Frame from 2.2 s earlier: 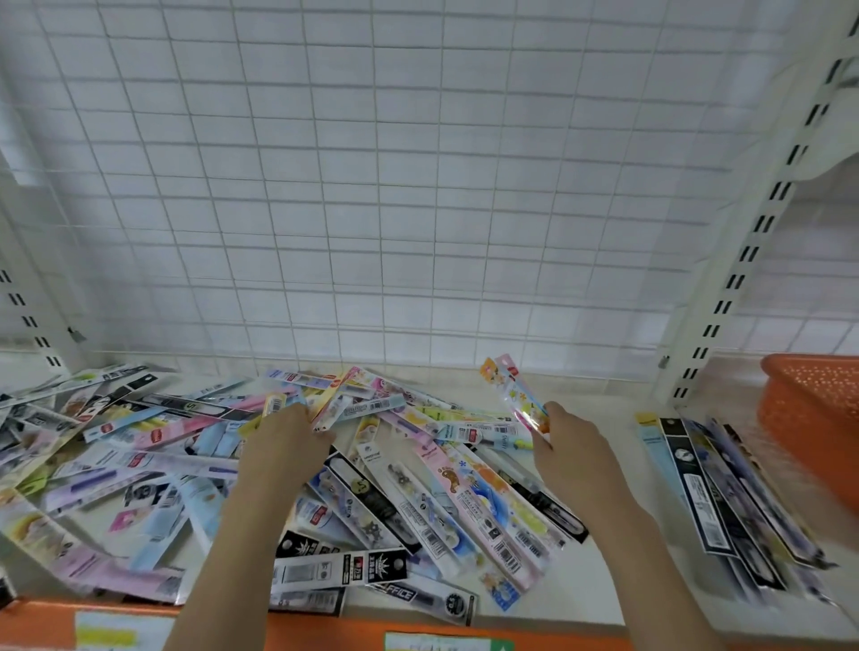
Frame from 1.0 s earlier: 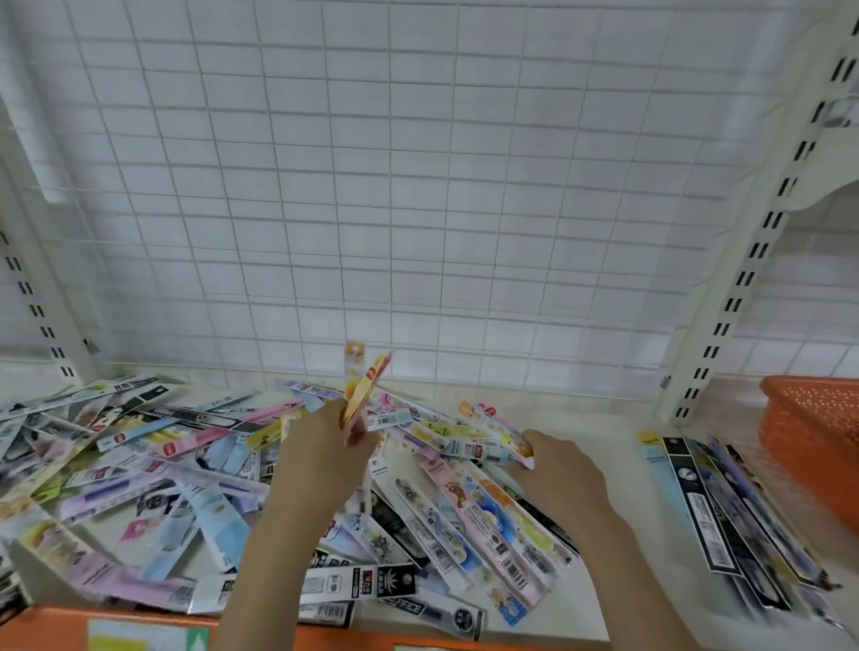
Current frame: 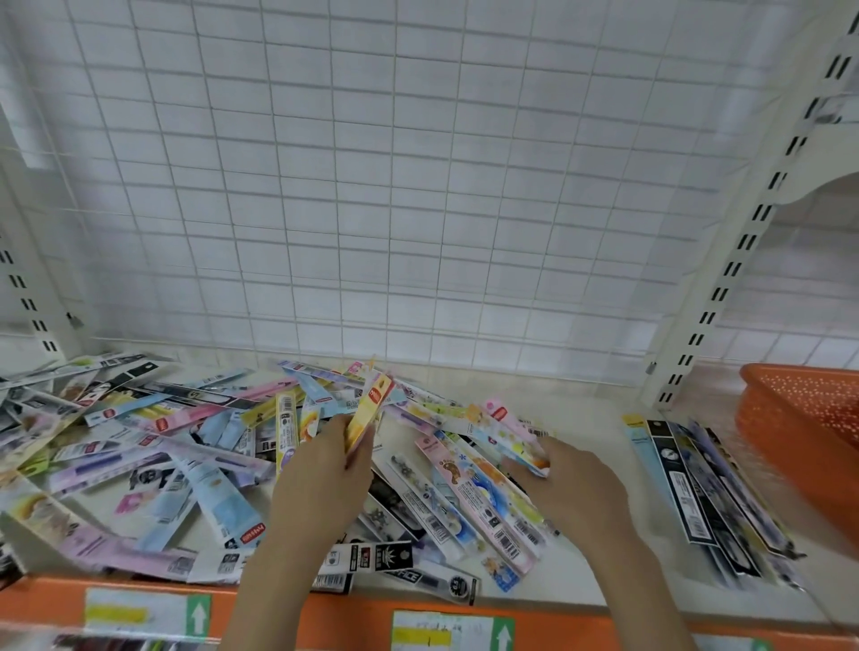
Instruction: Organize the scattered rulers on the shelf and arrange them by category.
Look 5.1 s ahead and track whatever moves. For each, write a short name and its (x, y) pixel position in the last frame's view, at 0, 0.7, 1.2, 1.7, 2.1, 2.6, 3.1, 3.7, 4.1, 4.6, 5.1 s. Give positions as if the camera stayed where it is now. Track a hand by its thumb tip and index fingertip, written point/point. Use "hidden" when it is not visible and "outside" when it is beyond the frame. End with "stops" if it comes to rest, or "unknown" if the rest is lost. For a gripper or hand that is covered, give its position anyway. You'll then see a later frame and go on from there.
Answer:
bunch of yellow and red ruler packs: (361, 423) (351, 429) (428, 469) (428, 443) (429, 430) (465, 417) (426, 405) (400, 416) (460, 433) (463, 444) (422, 416)
bunch of orange and pink cartoon ruler packs: (514, 439) (462, 451) (536, 455) (553, 446) (539, 440) (567, 425) (529, 439) (516, 414) (575, 394) (561, 413) (544, 416)
blue cartoon ruler pack: (464, 530) (464, 530) (468, 539) (457, 523) (468, 497) (491, 483) (490, 501) (510, 415) (569, 383) (555, 401) (538, 401)
blue and white cartoon ruler pack: (502, 505) (502, 505) (502, 505) (502, 505) (502, 505) (502, 505) (502, 505) (502, 505) (508, 517) (468, 537) (421, 504)
left hand: (369, 422)/(358, 454) (351, 438)/(336, 466) (465, 492)/(408, 476) (441, 473)/(422, 485) (456, 450)/(429, 478) (491, 437)/(465, 458) (435, 415)/(428, 446) (408, 430)/(401, 455) (497, 441)/(436, 446) (471, 470)/(445, 466) (424, 435)/(422, 456)
right hand: (505, 453)/(529, 463) (479, 472)/(491, 469) (555, 480)/(555, 468) (565, 469)/(575, 466) (551, 455)/(551, 442) (572, 440)/(592, 462) (544, 461)/(546, 471) (511, 427)/(534, 439) (578, 416)/(586, 426) (575, 436)/(572, 436) (559, 435)/(555, 432)

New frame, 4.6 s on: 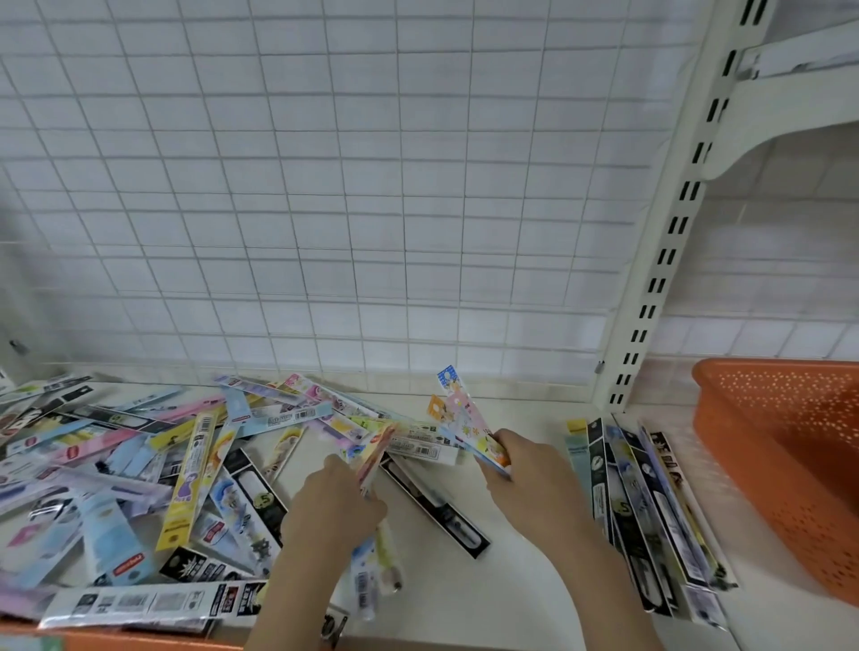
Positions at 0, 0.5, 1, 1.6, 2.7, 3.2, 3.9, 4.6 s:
bunch of yellow and red ruler packs: (368, 463) (308, 439) (350, 457) (348, 455) (280, 430) (298, 436) (282, 434) (434, 434)
bunch of orange and pink cartoon ruler packs: (472, 427) (452, 430) (455, 430) (444, 438) (415, 449) (421, 459) (422, 439) (646, 420)
bunch of green, yellow and white ruler packs: (423, 444) (423, 444) (423, 444) (423, 444) hidden (412, 476) (430, 445) (430, 445)
long black ruler pack: (438, 506) (438, 506) (438, 506) (438, 506) (450, 504) (433, 489) (442, 474) hidden
blue cartoon ruler pack: (467, 413) (448, 415) (456, 417) (449, 425) hidden hidden hidden hidden
blue and white cartoon ruler pack: (365, 564) (298, 535) hidden hidden hidden hidden hidden hidden
light blue ruler pack: (342, 528) (342, 528) (342, 528) (329, 549) (258, 469) (276, 463) (258, 453) hidden
left hand: (374, 491)/(345, 487) (314, 458)/(299, 484) (381, 476)/(340, 492) (351, 473)/(326, 489) (285, 430)/(299, 451) (299, 442)/(312, 454) (310, 422)/(274, 468) (456, 425)/(453, 446)
right hand: (483, 452)/(485, 452) (466, 452)/(467, 447) (473, 454)/(472, 430) (450, 458)/(464, 439) (456, 476)/(467, 490) (434, 462)/(443, 478) (413, 447)/(455, 471) (611, 427)/(636, 472)

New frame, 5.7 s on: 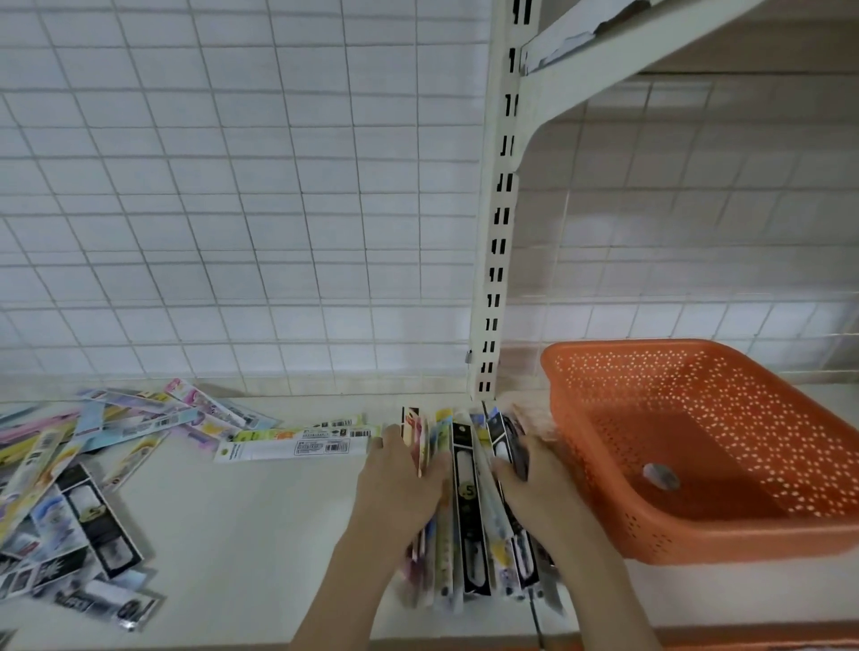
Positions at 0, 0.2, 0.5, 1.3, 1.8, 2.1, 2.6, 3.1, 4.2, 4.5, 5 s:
bunch of yellow and red ruler packs: (421, 472) (420, 478) (405, 483) stops
bunch of orange and pink cartoon ruler packs: (513, 450) (508, 448) (501, 471) (344, 436) stops
bunch of green, yellow and white ruler packs: (298, 442) (298, 442) (298, 442) (288, 452) (265, 423) (233, 385) (219, 402) (242, 418) (251, 414) (268, 411) (248, 445)
left hand: (442, 443)/(399, 421) (429, 445)/(427, 452) (352, 462)/(353, 455) (86, 453)/(95, 441) (84, 442)/(97, 434) (48, 435)/(63, 430) outside/(6, 424) (68, 402)/(80, 401) (60, 432)/(74, 432) (66, 433)/(75, 427) (72, 432)/(83, 429)
right hand: (492, 455)/(505, 436) (494, 447)/(500, 441) (461, 432)/(459, 430) (254, 457)/(290, 416) (240, 428)/(266, 426) (186, 399)/(237, 391) (167, 441)/(234, 400) (233, 447)/(247, 437) (221, 451)/(243, 446) (247, 452)/(264, 441) (253, 472)/(262, 459)

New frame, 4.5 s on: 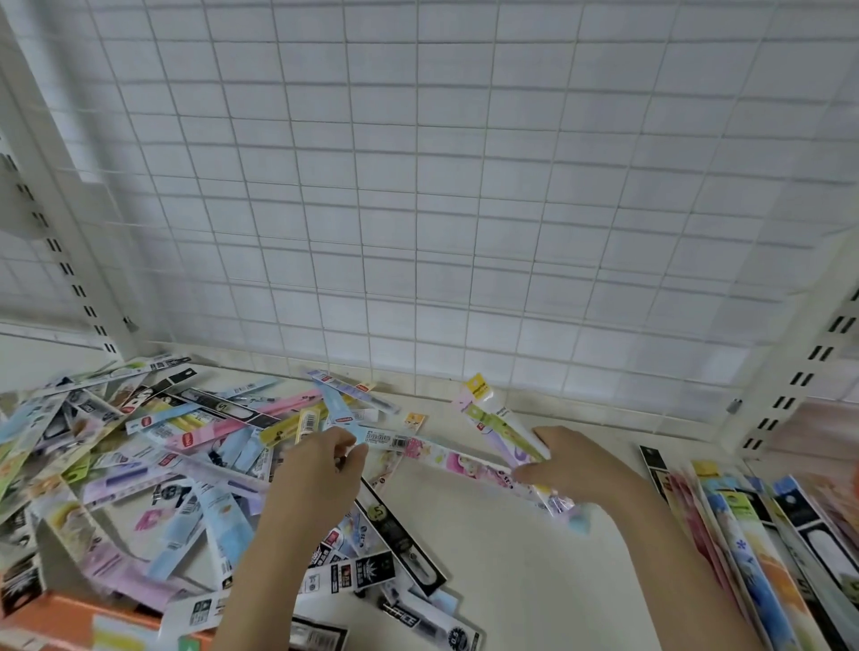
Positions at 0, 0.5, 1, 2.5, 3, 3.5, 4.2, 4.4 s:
bunch of green, yellow and white ruler packs: (507, 430) (485, 460) (510, 425) (548, 423) (569, 441) (554, 439) (542, 436) (538, 438)
bunch of purple and blue stationery packs: (349, 395) (349, 395) (354, 395) (421, 408) (424, 414) (399, 434) (405, 418) (401, 426)
left hand: (358, 429)/(353, 420) (360, 428)/(356, 423) (343, 364)/(333, 370) (445, 452)/(432, 464) (451, 445)/(426, 485) (438, 446)/(442, 451) (430, 436)/(429, 488) (419, 440)/(443, 479)
right hand: (512, 477)/(527, 468) (516, 499)/(520, 485) (526, 464)/(530, 465) (557, 474)/(565, 476) (576, 497)/(589, 501) (563, 495)/(573, 495) (547, 487)/(565, 492) (541, 490)/(558, 493)

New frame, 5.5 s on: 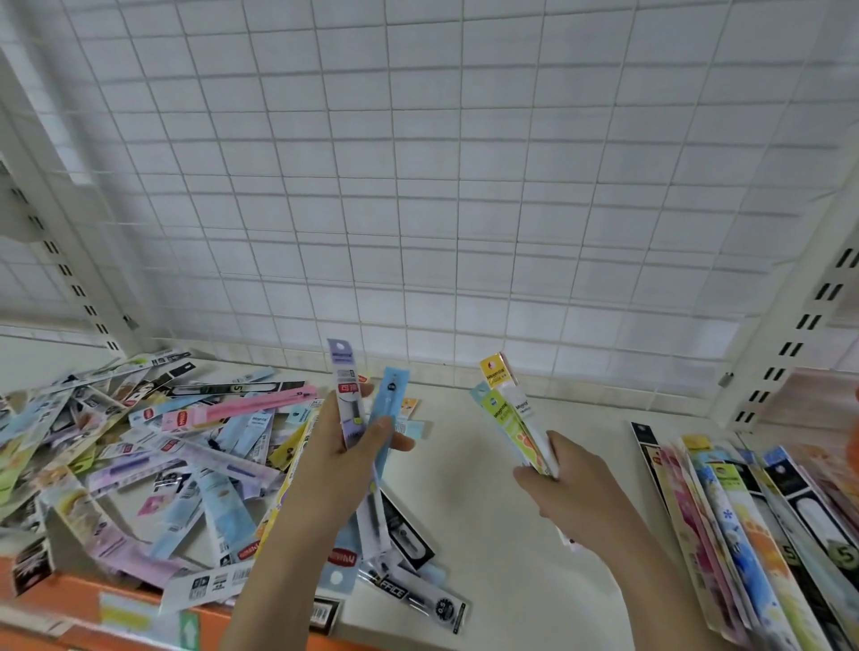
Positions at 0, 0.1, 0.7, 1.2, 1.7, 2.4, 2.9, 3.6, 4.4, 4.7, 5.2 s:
bunch of green, yellow and white ruler packs: (519, 421) (513, 419) (426, 425) (357, 442) (412, 431) (470, 438) (469, 426) (452, 420) (440, 402) (457, 398) (438, 389)
bunch of purple and blue stationery packs: (362, 416) (350, 414) (232, 450) (157, 441) (220, 419) (322, 429) (321, 382) (290, 369) (307, 358) (340, 383) (309, 344)
long black ruler pack: (401, 529) (401, 529) (401, 529) (384, 517) (425, 493) (498, 541) (498, 537) (481, 523) (478, 494) (494, 491) (474, 477)
yellow cartoon ruler pack: (293, 481) (293, 481) (293, 481) (293, 481) (293, 481) (296, 486) hidden hidden (310, 359) (344, 386) (303, 354)
left hand: (386, 412)/(390, 387) (374, 413)/(381, 392) (246, 451)/(268, 426) (201, 445)/(204, 452) (220, 423)/(238, 437) (312, 463)/(288, 459) (309, 413)/(299, 440) (281, 397)/(315, 387) (299, 383)/(296, 358) (349, 407)/(314, 407) (300, 363)/(289, 380)
right hand: (520, 469)/(539, 474) (515, 467)/(534, 474) (427, 472)/(444, 474) (347, 488)/(366, 471) (412, 470)/(428, 456) (464, 483)/(479, 485) (468, 464)/(473, 466) (450, 457)/(457, 459) (445, 437)/(452, 445) (463, 434)/(471, 438) (440, 423)/(450, 433)

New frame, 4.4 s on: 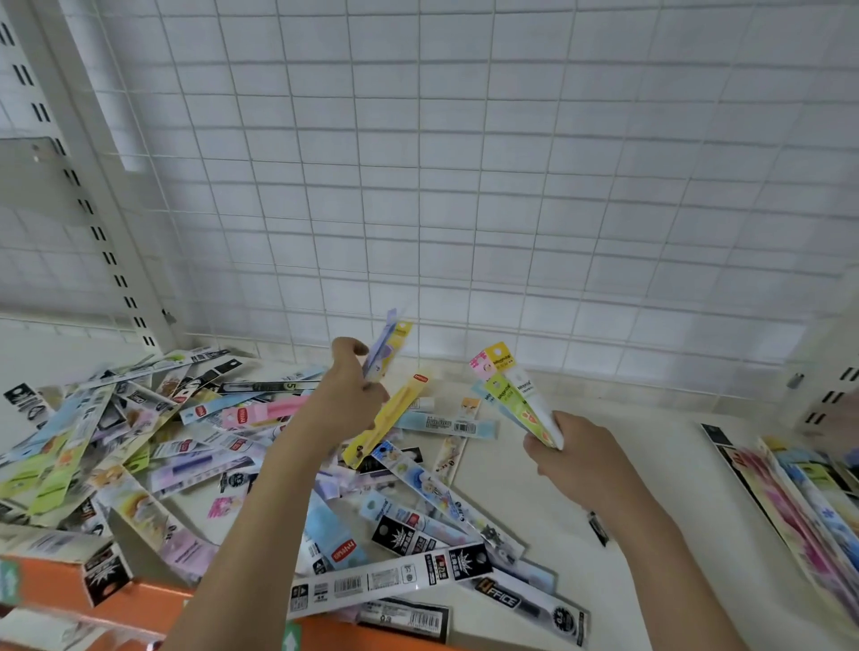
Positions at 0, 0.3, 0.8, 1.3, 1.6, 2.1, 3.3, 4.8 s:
bunch of green, yellow and white ruler packs: (521, 400) (538, 395) (517, 387) (419, 389) (413, 399) (470, 395) (548, 453) (697, 432)
bunch of purple and blue stationery packs: (383, 353) (408, 380) (383, 338) (280, 338) (295, 349) (313, 397) (382, 422) (471, 414)
long black ruler pack: (577, 494) (593, 491) (570, 476) (561, 482) (556, 486) (546, 493) hidden hidden
yellow cartoon ruler pack: (389, 353) (415, 383) (380, 348) (276, 345) (291, 349) (318, 394) hidden hidden
white and black barcode ruler pack: (383, 580) (383, 580) (383, 580) (383, 580) (383, 580) (383, 580) (313, 571) (306, 532)
clear and black stationery pack: (529, 603) (529, 603) (529, 603) (529, 603) (529, 603) (529, 603) (529, 603) (690, 555)
left hand: (375, 378)/(369, 353) (419, 406)/(379, 406) (372, 358)/(364, 375) (293, 349)/(289, 378) (301, 375)/(299, 398) (309, 428)/(298, 451) (382, 447)/(376, 467) (465, 450)/(443, 438)
right hand: (530, 436)/(535, 444) (548, 433)/(553, 437) (522, 422)/(532, 432) (438, 421)/(445, 407) (447, 421)/(447, 399) (486, 433)/(500, 436) (545, 493)/(564, 494) (680, 465)/(707, 489)

